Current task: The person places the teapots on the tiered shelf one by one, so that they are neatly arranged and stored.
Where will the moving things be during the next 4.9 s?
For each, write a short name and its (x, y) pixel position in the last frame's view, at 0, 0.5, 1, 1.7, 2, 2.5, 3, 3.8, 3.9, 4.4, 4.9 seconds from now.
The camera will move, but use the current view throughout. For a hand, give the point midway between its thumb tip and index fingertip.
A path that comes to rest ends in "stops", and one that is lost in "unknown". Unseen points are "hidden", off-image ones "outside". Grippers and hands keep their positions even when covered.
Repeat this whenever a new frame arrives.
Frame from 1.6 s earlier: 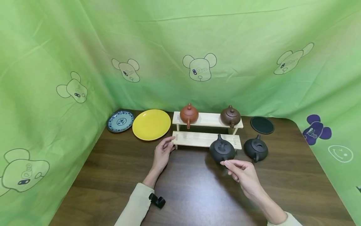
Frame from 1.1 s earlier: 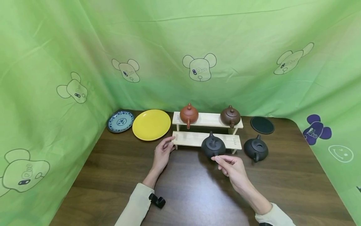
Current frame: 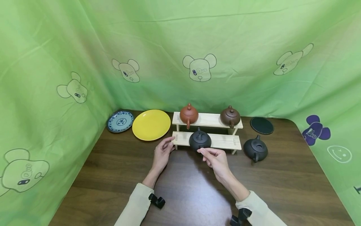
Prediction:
black teapot with knob lid: (200, 141) (196, 137) (192, 136) stops
right hand: (201, 151) (196, 147) (192, 145) (190, 144) (190, 144) (190, 145) (195, 147) (206, 151) (208, 152) (216, 156) (225, 159)

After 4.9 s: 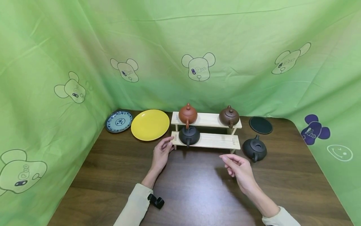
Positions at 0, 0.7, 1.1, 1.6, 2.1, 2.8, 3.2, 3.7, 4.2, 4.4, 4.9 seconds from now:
right hand: (224, 159) (242, 162) (255, 163) (261, 163) (258, 162) (256, 157) (257, 157) (258, 157) (260, 157) (261, 158) (252, 162)

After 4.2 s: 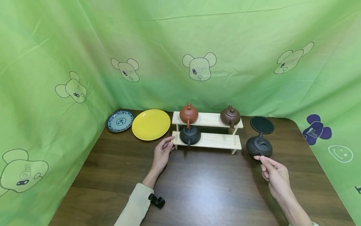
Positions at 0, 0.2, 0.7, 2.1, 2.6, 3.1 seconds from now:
black teapot with flat lid: (259, 147) (260, 147) (249, 150) (229, 146) (227, 142) (225, 138)
right hand: (262, 157) (262, 159) (253, 163) (231, 158) (229, 153) (227, 149)

